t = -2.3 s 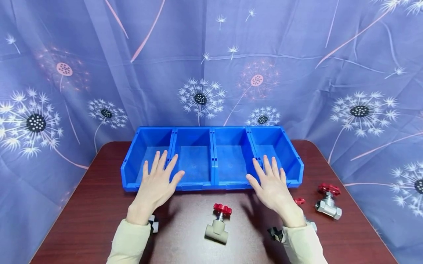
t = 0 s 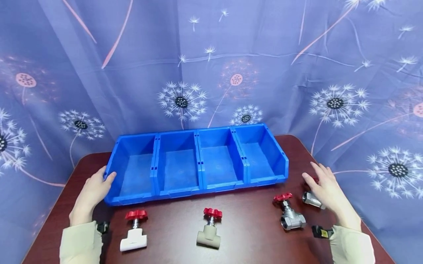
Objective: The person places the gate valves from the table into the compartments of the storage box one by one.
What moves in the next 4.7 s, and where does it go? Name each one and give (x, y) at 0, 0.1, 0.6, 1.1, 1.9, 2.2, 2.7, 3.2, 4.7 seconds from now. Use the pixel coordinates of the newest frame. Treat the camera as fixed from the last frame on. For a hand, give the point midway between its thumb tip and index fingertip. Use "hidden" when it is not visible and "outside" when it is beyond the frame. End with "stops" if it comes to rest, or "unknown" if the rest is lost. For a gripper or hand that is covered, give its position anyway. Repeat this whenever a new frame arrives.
silver gate valve with red handwheel: (311, 196) (311, 196) (311, 196) (314, 194) (313, 194) (313, 194) (313, 195) (312, 191) (266, 153)
right hand: (310, 169) (311, 169) (327, 176) (322, 185) (316, 191) (315, 192) (316, 192) (315, 188) (270, 150)

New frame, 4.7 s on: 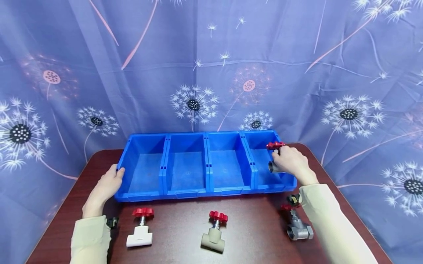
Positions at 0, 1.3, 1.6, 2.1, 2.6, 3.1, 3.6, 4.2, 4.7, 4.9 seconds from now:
silver gate valve with red handwheel: (276, 159) (264, 159) (263, 160) (261, 162) stops
right hand: (280, 157) (265, 159) (264, 160) (262, 161) (261, 163) (263, 165) (261, 162) (265, 157) (280, 165) (286, 173)

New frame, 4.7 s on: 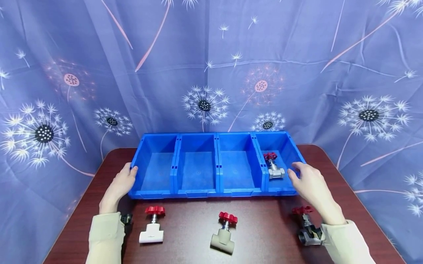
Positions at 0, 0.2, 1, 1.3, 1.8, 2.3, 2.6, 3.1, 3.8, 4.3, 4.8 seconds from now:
silver gate valve with red handwheel: (307, 227) (307, 227) (307, 227) (307, 227) (307, 227) (305, 227) (304, 227) (304, 227) (302, 226) (298, 220) (291, 208)
right hand: (292, 168) (298, 176) (314, 198) (316, 205) (314, 214) (305, 223) (303, 222) (306, 221) (306, 220) (304, 216) (296, 203)

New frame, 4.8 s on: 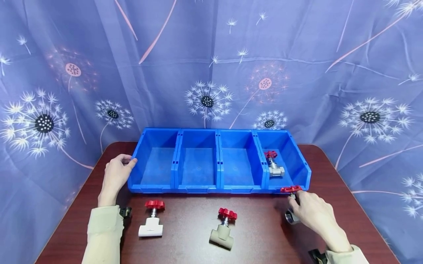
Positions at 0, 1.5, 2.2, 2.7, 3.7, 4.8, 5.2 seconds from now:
silver gate valve with red handwheel: (294, 206) (240, 161) (236, 156) (235, 159) (233, 160) stops
right hand: (296, 202) (243, 159) (238, 153) (237, 156) (234, 157) stops

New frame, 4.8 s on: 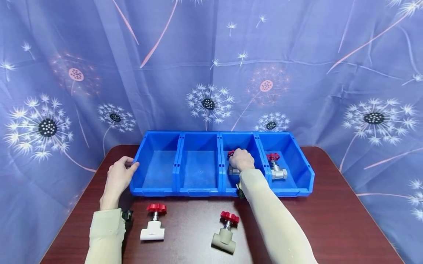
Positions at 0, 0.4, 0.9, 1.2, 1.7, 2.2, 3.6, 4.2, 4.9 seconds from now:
right hand: (235, 160) (234, 157) (230, 152) (234, 145) (266, 144) (297, 149) (306, 161) stops

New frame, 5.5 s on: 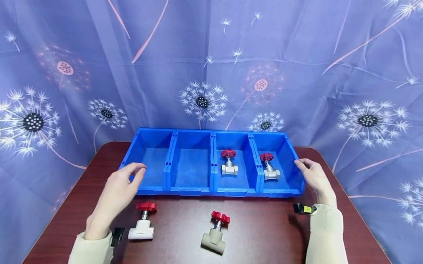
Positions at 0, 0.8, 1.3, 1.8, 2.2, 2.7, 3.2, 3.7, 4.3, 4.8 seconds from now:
beige gate valve with red handwheel: (215, 233) (215, 233) (215, 233) (216, 234) (217, 234) (219, 235) (219, 235) (217, 233) (211, 217) (198, 189)
left hand: (147, 170) (198, 200) (213, 220) (217, 233) (220, 235) (222, 239) (222, 237) (220, 236) (215, 220) (202, 191)

